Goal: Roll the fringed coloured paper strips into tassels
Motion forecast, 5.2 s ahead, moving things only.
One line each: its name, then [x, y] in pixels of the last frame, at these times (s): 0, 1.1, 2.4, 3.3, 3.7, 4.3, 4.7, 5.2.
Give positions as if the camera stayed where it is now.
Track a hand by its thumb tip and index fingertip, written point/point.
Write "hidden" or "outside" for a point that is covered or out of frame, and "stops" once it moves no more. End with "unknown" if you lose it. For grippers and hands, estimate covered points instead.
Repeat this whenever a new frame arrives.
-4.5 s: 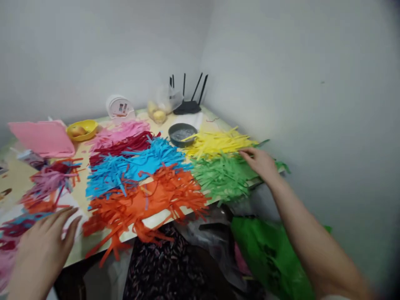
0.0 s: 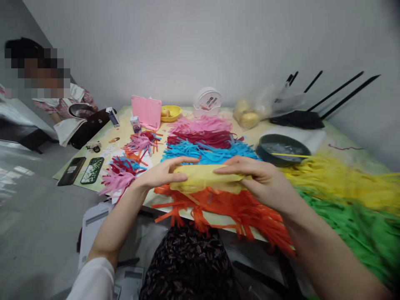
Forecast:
yellow fringed paper strip: [203, 178] [204, 177] [208, 172] [209, 173] [210, 177] [206, 180] [206, 179] [204, 205]
left hand: [191, 181]/[199, 166] [200, 173]/[185, 176] [191, 169]/[191, 175] [195, 171]/[193, 169] [194, 176]/[193, 180] [196, 176]/[195, 177] [191, 181]/[193, 186] [200, 203]/[199, 206]
right hand: [239, 178]/[214, 175] [209, 175]/[227, 177] [228, 174]/[223, 181] [224, 177]/[220, 173] [229, 179]/[221, 183] [222, 178]/[215, 176] [222, 184]/[219, 186] [219, 216]/[206, 214]

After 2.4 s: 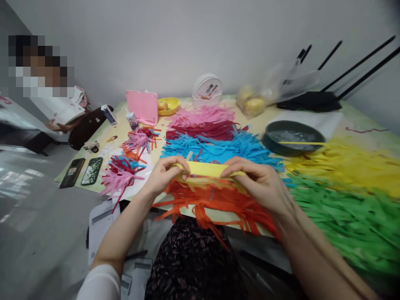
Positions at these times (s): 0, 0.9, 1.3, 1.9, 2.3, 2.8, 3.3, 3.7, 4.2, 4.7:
yellow fringed paper strip: [205, 170] [206, 171] [207, 176] [204, 179] [203, 178] [203, 206] [202, 212] [196, 192] [177, 185] [182, 190]
left hand: [186, 168]/[188, 174] [190, 170]/[189, 167] [189, 176]/[190, 180] [192, 176]/[192, 175] [187, 181]/[190, 185] [198, 203]/[198, 206] [190, 208]/[203, 207] [191, 187]/[199, 182] [164, 168]/[169, 171] [176, 173]/[179, 170]
right hand: [227, 171]/[222, 179] [223, 175]/[218, 171] [228, 177]/[220, 181] [220, 177]/[213, 173] [221, 183]/[218, 184] [219, 217]/[204, 215] [201, 213]/[201, 218] [195, 188]/[190, 191] [217, 153]/[212, 154] [212, 163]/[211, 163]

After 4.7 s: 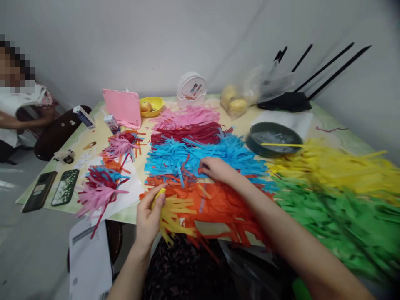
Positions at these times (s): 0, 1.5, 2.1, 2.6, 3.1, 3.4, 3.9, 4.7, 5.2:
yellow fringed paper strip: [170, 212] [171, 221] [174, 229] [176, 235] [178, 230] [180, 226] [65, 152] [116, 149] [116, 149]
left hand: [163, 193]/[166, 187] [173, 215]/[176, 213] unknown
right hand: [200, 170]/[199, 170] [178, 225]/[177, 218] unknown

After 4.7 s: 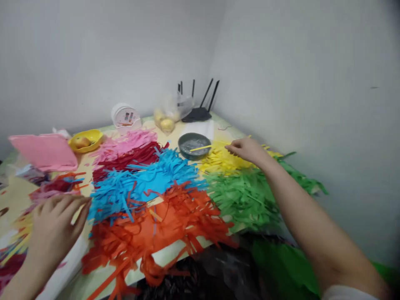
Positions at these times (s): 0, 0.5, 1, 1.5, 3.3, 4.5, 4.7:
yellow fringed paper strip: [234, 156] [234, 156] [237, 150] [245, 147] [119, 201] [114, 253] [105, 258]
left hand: [88, 205]/[91, 203] [177, 205]/[185, 206] [247, 186]/[240, 188] [235, 155]/[235, 157] [97, 226]/[95, 226] outside/[86, 282] outside/[88, 264]
right hand: [227, 146]/[230, 153] [250, 163]/[247, 164] [255, 159]/[252, 161] [258, 146]/[254, 148] unknown

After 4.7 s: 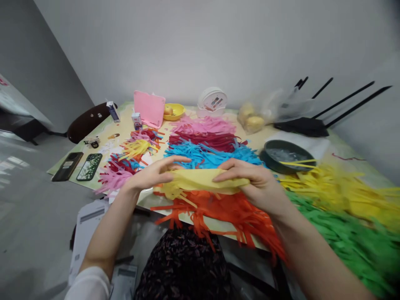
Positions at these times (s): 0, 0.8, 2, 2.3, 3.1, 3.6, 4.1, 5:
yellow fringed paper strip: [197, 179] [200, 186] [209, 182] [209, 179] [207, 179] [206, 177] [207, 178] [207, 189]
left hand: [180, 180]/[187, 175] [194, 181]/[179, 183] [185, 182]/[193, 182] [189, 177]/[192, 182] [194, 176]/[196, 175] [194, 174]/[191, 177] [197, 175]/[198, 175] [201, 186]/[201, 191]
right hand: [228, 178]/[214, 185] [203, 182]/[215, 188] [231, 188]/[226, 189] [231, 184]/[227, 192] [226, 182]/[220, 179] [223, 182]/[217, 185] [223, 179]/[217, 178] [222, 196]/[210, 192]

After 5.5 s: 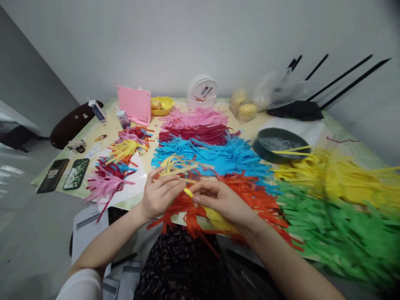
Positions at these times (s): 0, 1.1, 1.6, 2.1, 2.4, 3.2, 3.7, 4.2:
yellow fringed paper strip: [189, 193] [184, 173] [182, 182] [183, 186] [184, 194] [187, 200] [187, 203] [187, 199]
left hand: [179, 192]/[189, 190] [179, 154]/[180, 160] [184, 171]/[184, 174] [185, 180]/[186, 182] [187, 188]/[188, 190] [190, 192]/[191, 193] [192, 196]/[189, 196] [191, 196]/[189, 195]
right hand: [188, 199]/[186, 198] [263, 139]/[268, 136] unknown

